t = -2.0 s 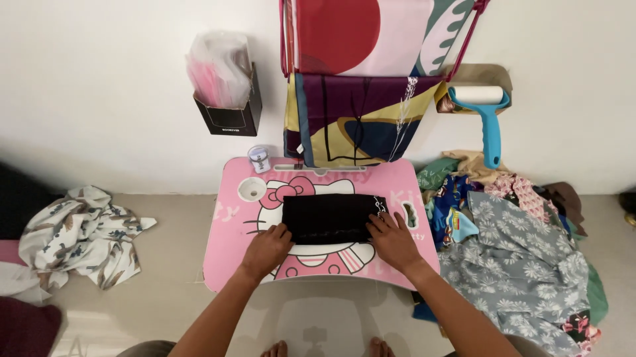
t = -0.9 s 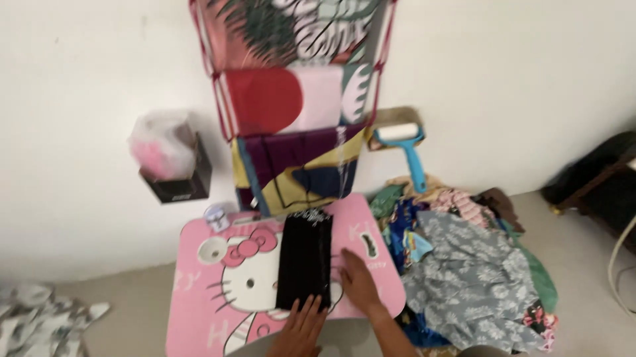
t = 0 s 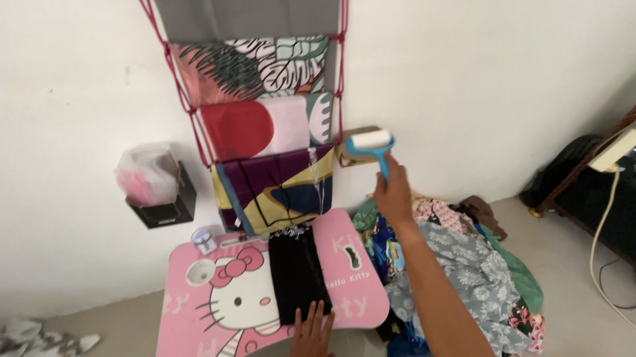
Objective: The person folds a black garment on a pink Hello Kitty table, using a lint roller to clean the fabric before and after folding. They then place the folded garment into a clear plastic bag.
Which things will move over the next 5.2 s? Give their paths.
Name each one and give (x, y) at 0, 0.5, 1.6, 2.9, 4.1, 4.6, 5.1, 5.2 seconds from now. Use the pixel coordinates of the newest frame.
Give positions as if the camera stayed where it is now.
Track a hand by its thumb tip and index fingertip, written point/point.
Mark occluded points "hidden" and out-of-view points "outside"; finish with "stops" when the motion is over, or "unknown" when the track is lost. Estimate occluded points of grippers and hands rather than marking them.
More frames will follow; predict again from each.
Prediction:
blue lint roller: (378, 155) (297, 308) (308, 269) (289, 288) (297, 250) (371, 231) (368, 160) (367, 161)
left hand: (347, 350)/(334, 310) (338, 355)/(335, 318) outside/(334, 325) outside/(337, 345) outside/(336, 332) unknown
right hand: (380, 173)/(386, 153) (302, 315)/(304, 291) (307, 286)/(309, 269) (288, 306)/(293, 287) (295, 271)/(300, 250) (367, 247)/(379, 233) (366, 177)/(374, 159) (367, 178)/(374, 161)

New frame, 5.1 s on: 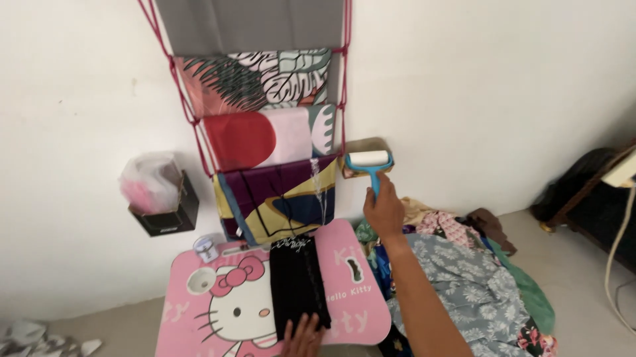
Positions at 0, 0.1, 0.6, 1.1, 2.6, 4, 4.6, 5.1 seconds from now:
black garment: (299, 287) (299, 287) (299, 287) (299, 312) (296, 296) stops
blue lint roller: (373, 172) (372, 173) (374, 173) (374, 173) (374, 173) (374, 173) (298, 304) (281, 284)
left hand: (316, 342)/(324, 326) (312, 354)/(307, 317) (287, 350)/(294, 341) outside/(291, 331) (275, 297)/(269, 298) (336, 341)/(323, 308) (324, 342)/(318, 316) (332, 355)/(323, 316)
right hand: (370, 188)/(379, 170) (371, 190)/(378, 173) outside/(287, 323) (316, 349)/(300, 345) (305, 276)/(312, 260) (366, 193)/(393, 178) (303, 330)/(303, 301) (283, 300)/(284, 280)

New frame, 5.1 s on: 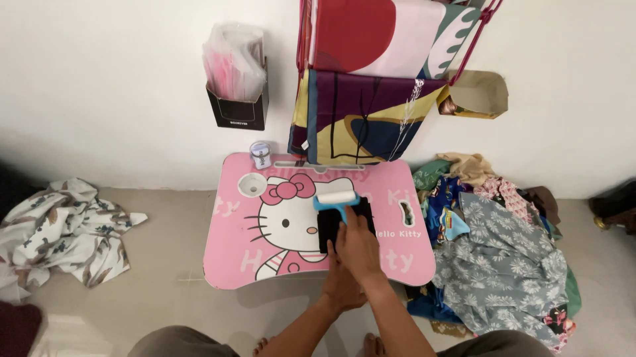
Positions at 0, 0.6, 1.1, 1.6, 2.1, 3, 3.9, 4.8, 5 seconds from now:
blue lint roller: (340, 208) (361, 211) (367, 216) (500, 111) (484, 117) stops
left hand: (376, 285)/(376, 249) (382, 289)/(375, 245) (373, 264)/(375, 243) (373, 262)/(377, 248) (378, 297)/(379, 251) (272, 204)/(279, 201) (260, 154)/(255, 153) (256, 148)/(257, 148) (260, 145)/(261, 149)
right hand: (342, 225)/(346, 206) (361, 230)/(367, 212) (367, 235)/(373, 218) (494, 136)/(509, 114) (501, 136)/(517, 116) (387, 235)/(381, 218) (385, 220)/(377, 209) (383, 213)/(376, 203) (382, 214)/(375, 204)

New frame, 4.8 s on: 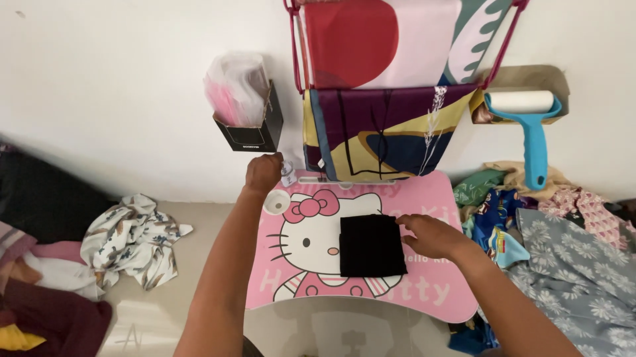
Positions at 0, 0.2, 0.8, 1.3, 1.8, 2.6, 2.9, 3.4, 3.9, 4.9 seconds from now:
white hijabku label: hidden hidden (283, 169) (364, 201) (370, 225) (365, 226) stops
left hand: (276, 165)/(278, 164) (279, 162)/(280, 166) (276, 165)/(271, 165) (356, 205)/(351, 201) (372, 308)/(386, 263) (376, 308)/(392, 275) (362, 261)/(364, 244) (311, 200)/(309, 195) (244, 76)/(237, 72) (244, 62)/(241, 65)
right hand: (404, 238)/(398, 225) (403, 239)/(397, 226) (400, 233)/(395, 224) (357, 202)/(360, 202) (376, 224)/(368, 215) (368, 217)/(361, 203) (364, 224)/(372, 190) (391, 212)/(394, 226) (382, 227)/(398, 241) (356, 231)/(367, 240)

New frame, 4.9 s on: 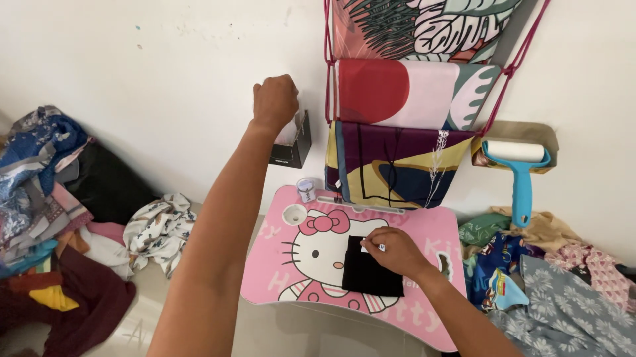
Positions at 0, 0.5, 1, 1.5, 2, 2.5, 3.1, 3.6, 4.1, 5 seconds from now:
clear plastic bag: hidden (305, 85) (369, 209) (334, 227) (308, 237) (311, 229) (313, 253) (306, 254) stops
left hand: (293, 95)/(290, 97) (299, 65)/(300, 66) (333, 180)/(333, 173) (311, 223)/(313, 219) (288, 231)/(293, 227) (280, 234)/(280, 226) (278, 254)/(278, 251) (328, 265)/(334, 250) (361, 302)/(366, 280) (357, 308)/(364, 286)
right hand: (365, 244)/(374, 253) (365, 237)/(362, 232) (428, 194)/(371, 191) (412, 199)/(379, 207) (355, 230)/(361, 210) (355, 225)/(361, 207) (370, 241)/(367, 227) (374, 248)/(369, 232) (371, 255)/(373, 230) (375, 263)/(384, 250)

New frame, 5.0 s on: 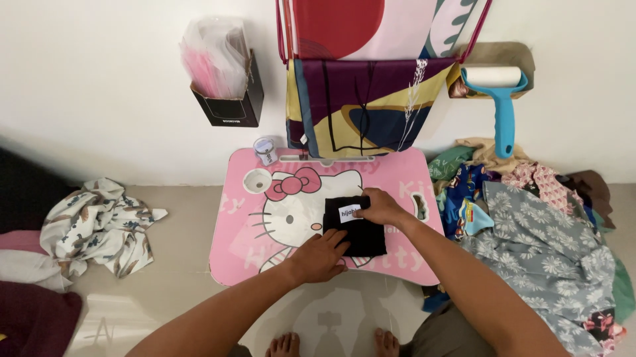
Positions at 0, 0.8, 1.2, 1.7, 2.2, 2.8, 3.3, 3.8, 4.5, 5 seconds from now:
black garment: (355, 226) (355, 225) (357, 217) (355, 211) (358, 195) (339, 192) (342, 191) (342, 193) (342, 192) (338, 198)
white hijabku label: (351, 212) (351, 212) (354, 204) (359, 197) (356, 179) (339, 179) (340, 182) hidden hidden hidden
left hand: (344, 268)/(347, 244) (354, 228)/(323, 194) (362, 224)/(334, 205) (362, 209)/(352, 200) (364, 187)/(348, 177) (345, 188)/(328, 172) (336, 187)/(325, 175) (336, 190)/(327, 168) (326, 194)/(325, 175) (312, 199)/(320, 176)
right hand: (354, 218)/(359, 203) (355, 213)/(361, 203) (356, 209)/(363, 197) (358, 203)/(366, 190) (399, 162)/(369, 173) (341, 188)/(357, 172) (341, 188)/(356, 170) (347, 193)/(354, 170) (352, 200)/(359, 167) (352, 215)/(357, 182)

